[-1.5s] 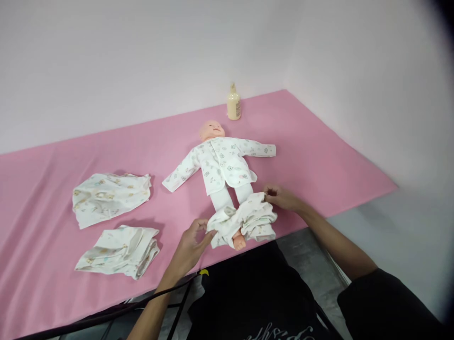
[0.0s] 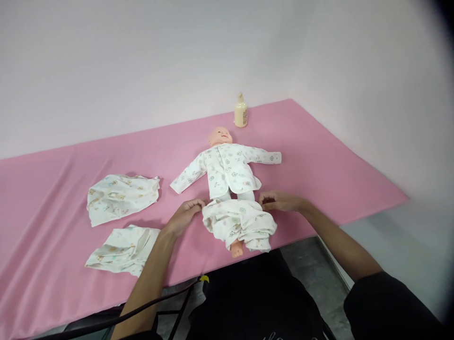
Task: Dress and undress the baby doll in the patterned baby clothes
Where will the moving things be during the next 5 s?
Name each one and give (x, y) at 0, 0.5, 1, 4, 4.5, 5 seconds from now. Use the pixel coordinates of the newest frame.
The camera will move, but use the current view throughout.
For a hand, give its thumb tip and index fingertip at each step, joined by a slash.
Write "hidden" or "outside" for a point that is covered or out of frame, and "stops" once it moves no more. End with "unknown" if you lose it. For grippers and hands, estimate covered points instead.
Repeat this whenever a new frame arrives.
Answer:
white patterned baby shirt: (228, 167) (228, 167) (228, 167) (225, 164) (221, 164) (220, 163)
left hand: (203, 207)/(205, 211) (212, 222)/(213, 213) (210, 222)/(208, 226) (208, 153)/(220, 153) unknown
right hand: (261, 209)/(262, 209) (258, 199)/(258, 199) (258, 204)/(265, 207) (241, 156)/(248, 163) (231, 173)/(221, 166) (215, 175)/(220, 177)

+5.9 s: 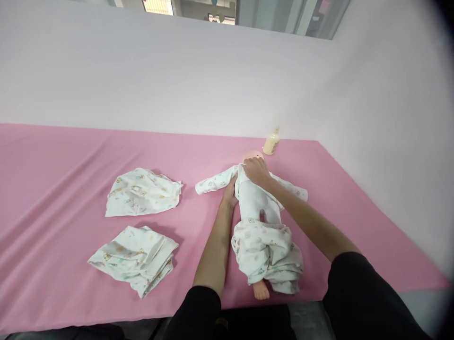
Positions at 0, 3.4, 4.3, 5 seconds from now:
white patterned baby pants: (266, 252) (265, 225) (265, 225) (266, 229)
left hand: (240, 172)/(246, 172) (242, 178)/(244, 179) (239, 210)/(239, 208) (248, 212)/(241, 206)
right hand: (243, 165)/(245, 168) (285, 200)/(281, 198) (284, 188)/(285, 191) (267, 183)/(274, 184)

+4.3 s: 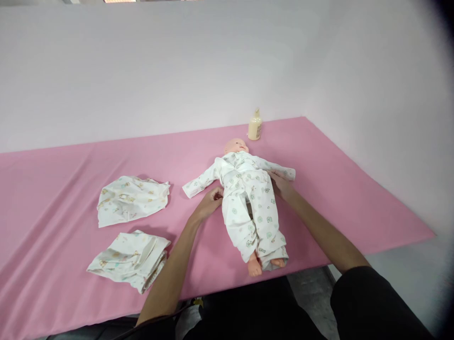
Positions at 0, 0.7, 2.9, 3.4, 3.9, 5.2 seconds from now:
right hand: (266, 172)/(268, 175) (247, 170)/(255, 170) (223, 165)/(226, 167) (264, 184)/(262, 180) (265, 176)/(261, 173) (252, 159)/(247, 159)

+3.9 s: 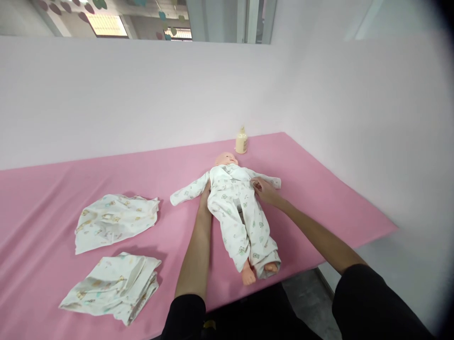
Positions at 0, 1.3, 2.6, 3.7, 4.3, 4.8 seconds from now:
white patterned baby pants: (243, 223) (243, 219) (247, 216) (254, 215) (253, 212) (245, 213)
left hand: (217, 177)/(225, 179) (205, 196)/(200, 196) (246, 163)/(245, 162) (246, 176)/(243, 179) (235, 176)/(234, 174) (228, 237)/(220, 232)
right hand: (253, 186)/(250, 183) (240, 171)/(236, 171) (244, 169)/(241, 170) unknown

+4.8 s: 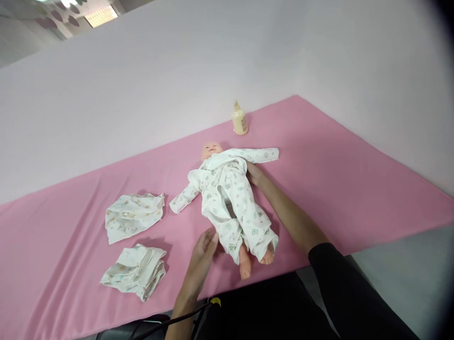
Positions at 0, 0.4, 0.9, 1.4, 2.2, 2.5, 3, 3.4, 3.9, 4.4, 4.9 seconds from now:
white patterned baby pants: (236, 208) (230, 212) (228, 224) (226, 224) (213, 238) (218, 234) (203, 264) stops
white patterned baby shirt: (221, 163) (221, 163) (221, 163) (221, 163) (221, 163) (221, 163) (221, 163) (223, 166) (226, 178) (228, 177) (229, 180)
baby doll: (228, 188) (228, 188) (227, 191) (226, 200) stops
left hand: (218, 234)/(216, 226) (241, 260)/(231, 248) (220, 292)/(228, 294) (231, 280)/(232, 264) (225, 284)/(224, 274) (231, 288)/(236, 282) (205, 251)/(200, 236) (198, 176)/(198, 179) (206, 217)/(208, 215) (203, 204)/(203, 199) (205, 220)/(206, 220)
right hand: (236, 159)/(235, 160) (237, 161)/(235, 162) (238, 161)/(236, 161) (255, 185)/(255, 182) (284, 272)/(266, 271) (281, 267)/(271, 263) (279, 224)/(275, 217) (234, 169)/(236, 163) (254, 190)/(252, 191) (256, 184)/(258, 187) (262, 200)/(267, 205)

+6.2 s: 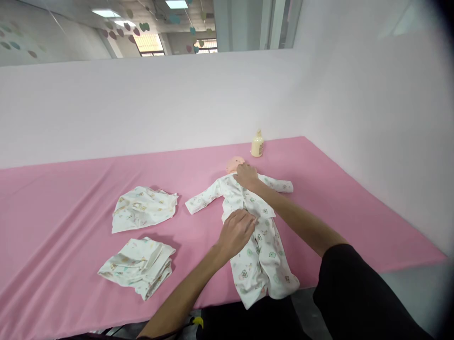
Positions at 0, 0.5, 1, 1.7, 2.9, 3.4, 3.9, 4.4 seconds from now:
left hand: (253, 220)/(255, 224) (249, 209)/(252, 214) (230, 176)/(230, 171) (234, 175)/(237, 178) (235, 180)/(236, 180) (241, 184)/(241, 185) (238, 178)/(236, 185) (237, 180)/(230, 185)

